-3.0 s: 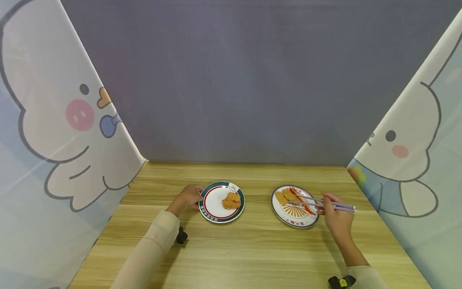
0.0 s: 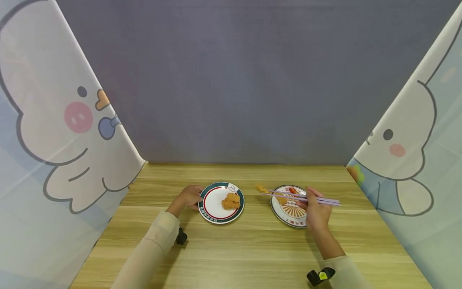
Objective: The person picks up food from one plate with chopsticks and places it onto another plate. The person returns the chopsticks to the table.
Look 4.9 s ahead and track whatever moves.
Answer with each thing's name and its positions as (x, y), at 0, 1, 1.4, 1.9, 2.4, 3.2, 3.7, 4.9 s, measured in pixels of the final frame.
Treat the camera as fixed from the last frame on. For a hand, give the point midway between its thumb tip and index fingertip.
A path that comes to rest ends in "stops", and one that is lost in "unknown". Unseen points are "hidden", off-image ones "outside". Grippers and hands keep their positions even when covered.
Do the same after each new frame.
purple chopsticks: (302, 198) (288, 199) (278, 200) (268, 204) (265, 206) (259, 208) (260, 208) (274, 202)
long fried chicken piece: (263, 190) (248, 193) (239, 197) (231, 204) (226, 208) (223, 212) stops
right hand: (311, 191) (295, 193) (287, 194) (277, 197) (268, 200) (262, 202) (264, 202) (283, 196)

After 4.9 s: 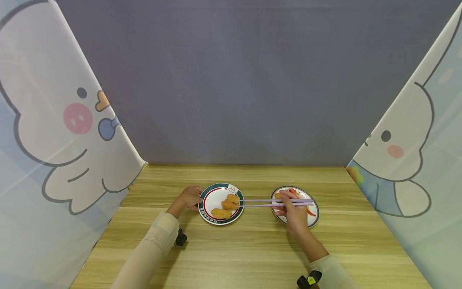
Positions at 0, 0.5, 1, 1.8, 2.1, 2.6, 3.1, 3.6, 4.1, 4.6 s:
purple chopsticks: (274, 202) (284, 200) (293, 198) (301, 199) (304, 200) (311, 201) (317, 204) (322, 204) stops
right hand: (283, 196) (292, 193) (301, 192) (310, 192) (313, 193) (320, 194) (325, 196) (329, 197) (328, 198) (325, 199)

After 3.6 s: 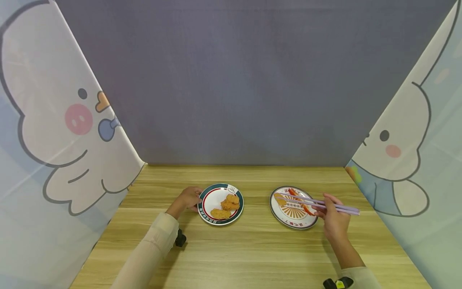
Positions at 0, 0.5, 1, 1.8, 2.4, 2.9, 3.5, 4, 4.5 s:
purple chopsticks: (321, 204) (321, 205) (319, 206) (313, 205) (313, 203) (316, 202) (317, 203) (314, 200) (311, 199)
small fried chicken nugget: (279, 199) (279, 199) (279, 199) (279, 198) (277, 196) (279, 194) (277, 194) (274, 192) (270, 191)
right hand: (329, 197) (327, 199) (324, 200) (319, 200) (319, 197) (323, 195) (324, 195) (320, 193) (318, 192)

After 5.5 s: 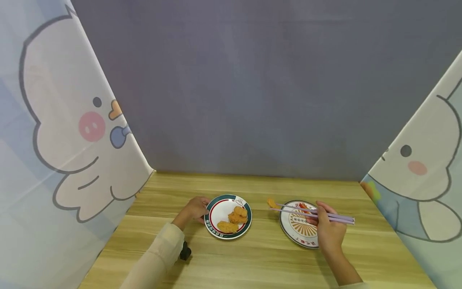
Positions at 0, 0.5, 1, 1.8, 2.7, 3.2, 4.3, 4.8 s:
purple chopsticks: (314, 214) (307, 213) (303, 212) (291, 206) (271, 204) (265, 204) (254, 206) (259, 206)
small fried chicken nugget: (273, 204) (267, 204) (263, 204) (251, 200) (237, 202) (232, 202) (227, 205) (227, 206)
right hand: (321, 206) (316, 206) (310, 204) (299, 199) (277, 197) (268, 197) (256, 200) (262, 200)

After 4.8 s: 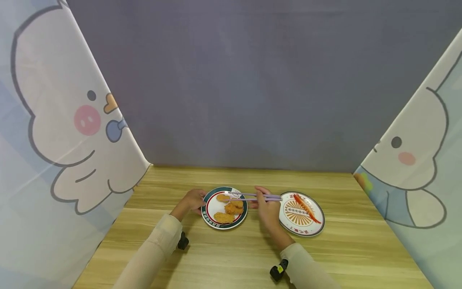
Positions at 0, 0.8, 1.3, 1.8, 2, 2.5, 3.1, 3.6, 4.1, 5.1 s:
purple chopsticks: (254, 197) (270, 197) (280, 197) (290, 198) (293, 198) (299, 200) (312, 202) (321, 206) (332, 209) (340, 216)
right hand: (257, 191) (275, 192) (285, 190) (295, 192) (299, 192) (307, 194) (320, 196) (330, 199) (342, 204) (350, 212)

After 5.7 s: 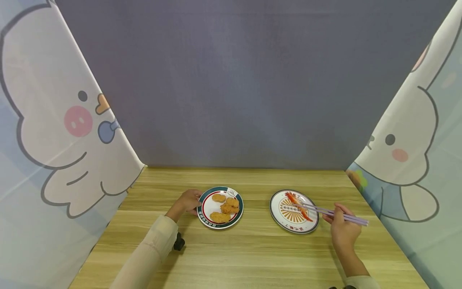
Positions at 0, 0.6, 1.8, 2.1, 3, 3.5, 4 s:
purple chopsticks: (332, 213) (332, 212) (324, 210) (315, 207) (290, 203) (273, 198) (259, 194)
red-orange shrimp: (298, 206) (296, 206) (287, 202) (278, 200) (254, 199) (239, 195) (227, 193)
right hand: (341, 208) (342, 207) (332, 205) (324, 202) (297, 197) (281, 192) (266, 188)

